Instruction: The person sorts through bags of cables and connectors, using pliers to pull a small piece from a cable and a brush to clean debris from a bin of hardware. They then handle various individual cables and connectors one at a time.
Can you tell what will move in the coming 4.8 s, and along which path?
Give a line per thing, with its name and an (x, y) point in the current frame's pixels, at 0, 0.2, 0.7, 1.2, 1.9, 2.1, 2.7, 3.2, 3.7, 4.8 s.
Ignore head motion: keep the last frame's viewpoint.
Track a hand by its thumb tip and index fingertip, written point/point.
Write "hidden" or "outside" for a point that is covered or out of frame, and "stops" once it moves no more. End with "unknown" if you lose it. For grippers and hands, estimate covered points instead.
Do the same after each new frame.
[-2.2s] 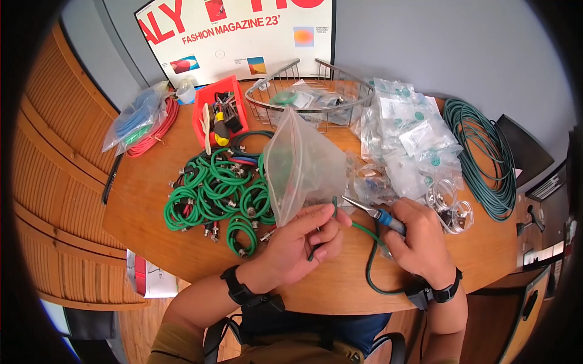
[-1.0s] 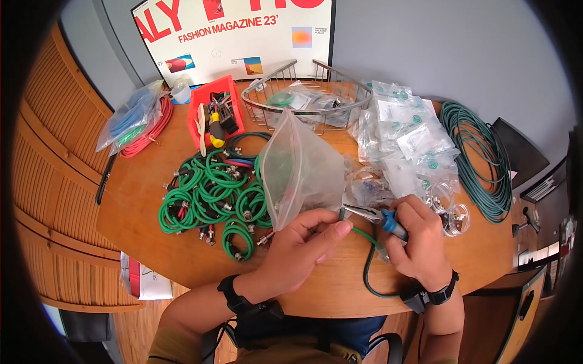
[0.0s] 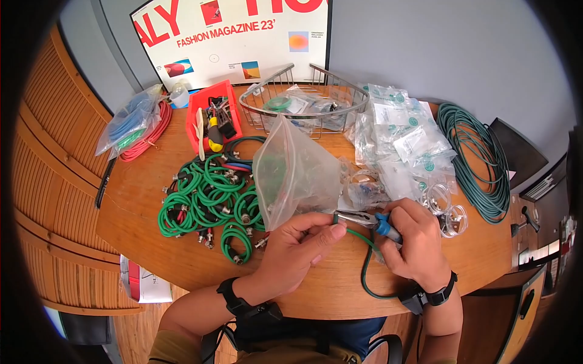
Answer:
blue-handled needle-nose pliers: (378, 224) (377, 226) (375, 227) (376, 231) (378, 245) (379, 247) (376, 242) (380, 255) (385, 227) (377, 227)
short dark green cable piece: (335, 219) (333, 220) (329, 224) (329, 223) (333, 229) (334, 233) (332, 224) (338, 245) (337, 231) (331, 230)
left hand: (336, 230)/(342, 225) (337, 230)/(331, 232) (339, 231)/(324, 234) (337, 229)/(334, 243) (336, 235)/(347, 250) (335, 240)/(347, 254) (329, 232)/(345, 249) (331, 252)/(345, 273) (343, 240)/(327, 250) (342, 235)/(321, 244)
right hand: (388, 239)/(390, 222) (388, 239)/(390, 222) (386, 241)/(388, 222) (386, 244)/(395, 236) (393, 261)/(382, 267) (393, 263)/(383, 271) (385, 256)/(380, 264) (398, 270)/(389, 279) (393, 237)/(398, 225) (388, 239)/(398, 227)

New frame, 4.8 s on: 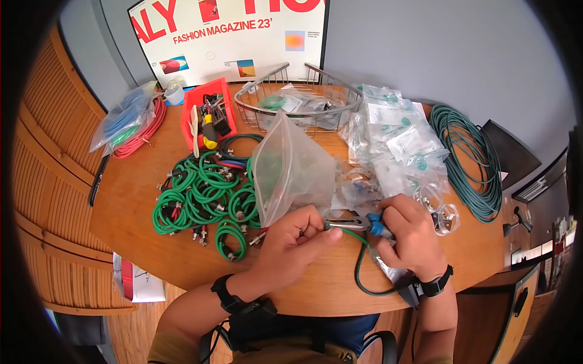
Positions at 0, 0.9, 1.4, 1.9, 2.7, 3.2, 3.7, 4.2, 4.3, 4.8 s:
blue-handled needle-nose pliers: (371, 224) (375, 230) (420, 255) (384, 205) (377, 230) (371, 233) (395, 228) (307, 132) (288, 133) (300, 141)
short dark green cable piece: (325, 227) (328, 231) (320, 219) (294, 193) (294, 209) (239, 200) (193, 177) (202, 163) (220, 161) (235, 164)
left hand: (337, 232)/(316, 241) (338, 239)/(314, 247) (332, 226)/(319, 239) (302, 192)/(308, 201) (307, 211)/(306, 213) (248, 200)/(257, 199) (198, 176)/(218, 181) (215, 159)/(227, 172) (225, 155)/(237, 168) (244, 164)/(255, 177)
right hand: (382, 236)/(392, 224) (386, 239)/(399, 225) (422, 273)/(426, 269) (393, 224)/(385, 225) (393, 245)/(401, 235) (388, 249)/(396, 243) (413, 248)/(416, 236) (342, 159)/(361, 148) (320, 153)/(340, 143) (337, 148)/(360, 141)

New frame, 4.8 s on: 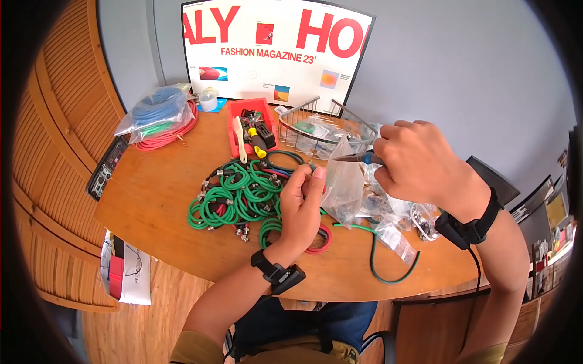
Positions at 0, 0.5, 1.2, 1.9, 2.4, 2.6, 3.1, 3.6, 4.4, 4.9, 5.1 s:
blue-handled needle-nose pliers: (366, 158) (363, 162) (405, 212) (385, 235) (404, 213) (415, 215) (422, 244) (408, 252) (396, 225) (404, 221) (439, 203)
short dark green cable piece: (311, 169) (335, 183) (319, 172) (315, 174) (315, 176) (315, 177) (309, 175) (312, 175) (308, 178) stops
small clear bag with green logo: (395, 241) (395, 241) (395, 241) (395, 241) (395, 241) (395, 241) (395, 241) (395, 241) (395, 233) (403, 217) (421, 207)
left hand: (321, 170)/(322, 181) (341, 188)/(338, 189) (327, 175)/(331, 180) (321, 175)/(325, 180) (320, 175)/(318, 193) (320, 177)/(320, 189) (312, 176)/(321, 186) (314, 176)/(321, 189) (311, 178)/(314, 195) (325, 183)/(308, 192) (331, 191)/(313, 192)
right hand: (388, 164)/(400, 161) (390, 160)/(398, 163) (419, 223)/(428, 219) (396, 244)/(403, 241) (411, 222)/(417, 222) (423, 226)/(427, 226) (432, 258)/(435, 254) (420, 268)/(423, 263) (394, 243)/(400, 234) (401, 238)/(403, 234) (427, 222)/(427, 220)

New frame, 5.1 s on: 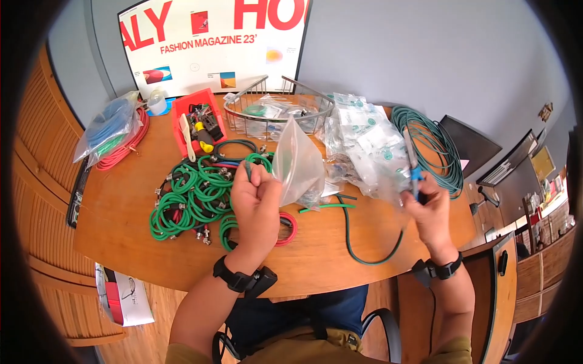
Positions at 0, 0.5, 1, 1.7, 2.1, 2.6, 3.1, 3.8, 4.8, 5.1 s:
blue-handled needle-nose pliers: (414, 171) (394, 81) (311, 136) (341, 127) (342, 167) (368, 152) (365, 153) (376, 152) (294, 163) (347, 150)
short dark green cable piece: (249, 171) (270, 173) (276, 173) (264, 173) (261, 172) (260, 175) (255, 175) (261, 174) (251, 171) (253, 171)
small clear bag with green logo: (394, 177) (360, 72) (291, 152) (297, 168) (296, 170) (307, 178) (308, 176) (297, 178) (293, 189) (287, 179)
left hand: (279, 177)/(258, 182) (303, 187)/(276, 187) (303, 187)/(284, 188) (291, 183)/(273, 184) (290, 181)/(272, 184) (291, 183)/(271, 186) (287, 181)/(266, 186) (291, 182)/(270, 188) (282, 174)/(262, 181) (281, 177)/(263, 180)
right hand: (403, 194)/(403, 191) (360, 105)/(362, 94) (305, 176)/(305, 161) (344, 167)/(336, 160) (375, 180)/(379, 171) (389, 162)/(401, 155) (356, 179)/(371, 168) (375, 172)/(379, 169) (302, 190)/(312, 180) (349, 165)/(367, 163)

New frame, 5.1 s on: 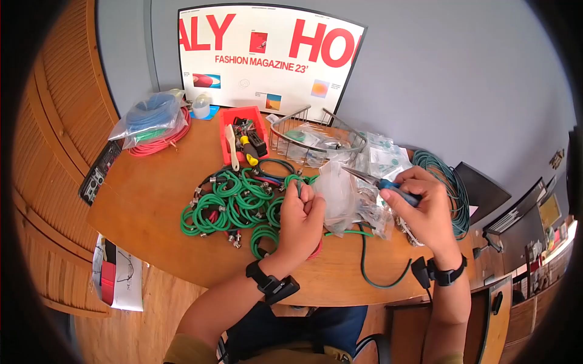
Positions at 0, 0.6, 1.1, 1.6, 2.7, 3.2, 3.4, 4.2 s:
blue-handled needle-nose pliers: (382, 184) (343, 201) (383, 153) (356, 195) (334, 193) (370, 191) (378, 188) (360, 166)
short dark green cable piece: (299, 189) (304, 191) (302, 191) (301, 190) (298, 193) (295, 202) (295, 201) (294, 194)
left hand: (322, 199)/(307, 198) (327, 198)/(311, 201) (325, 197)/(310, 200) (326, 196)/(309, 200) (321, 199)/(307, 202) (291, 181)/(292, 194) (268, 179)/(282, 190) (280, 188)/(284, 187)
right hand: (383, 196)/(394, 196) (348, 208)/(358, 197) (387, 167)/(402, 163) (362, 204)/(375, 194) (338, 197)/(352, 186) (377, 210)/(388, 197) (376, 202)/(388, 202) (346, 183)/(360, 192)

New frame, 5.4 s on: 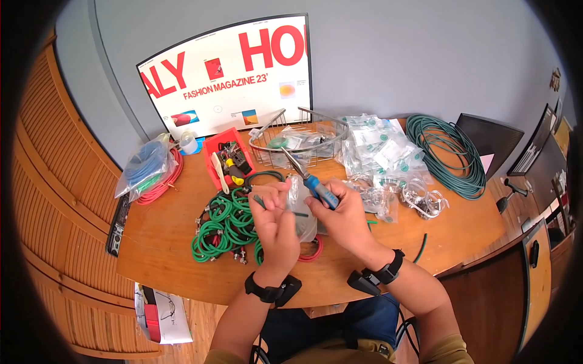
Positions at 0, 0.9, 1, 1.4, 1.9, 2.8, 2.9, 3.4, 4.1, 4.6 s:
blue-handled needle-nose pliers: (310, 181) (313, 130) (310, 121) (327, 130) (388, 165) (388, 165) (397, 166) (381, 191) (371, 200) (372, 201)
short dark green cable piece: (281, 210) (260, 189) (265, 188) (285, 184) (336, 211) (329, 206) (328, 206) (325, 204) (325, 207) (334, 206)
left hand: (294, 211)/(275, 201) (263, 187)/(271, 200) (268, 185)/(276, 199) (282, 186)/(292, 192) (336, 212)/(344, 224) (327, 210)/(338, 205) (326, 210)/(337, 204) (326, 205)/(340, 204) (329, 205)/(342, 201) (333, 212)/(340, 198)
right hand: (309, 202)/(318, 204) (315, 149)/(319, 148) (314, 144)/(317, 143) (321, 144)/(326, 151) (381, 177)/(380, 182) (381, 182)/(386, 183) (383, 177)/(384, 183) (371, 204)/(371, 201) (361, 210)/(366, 205) (362, 211)/(370, 207)

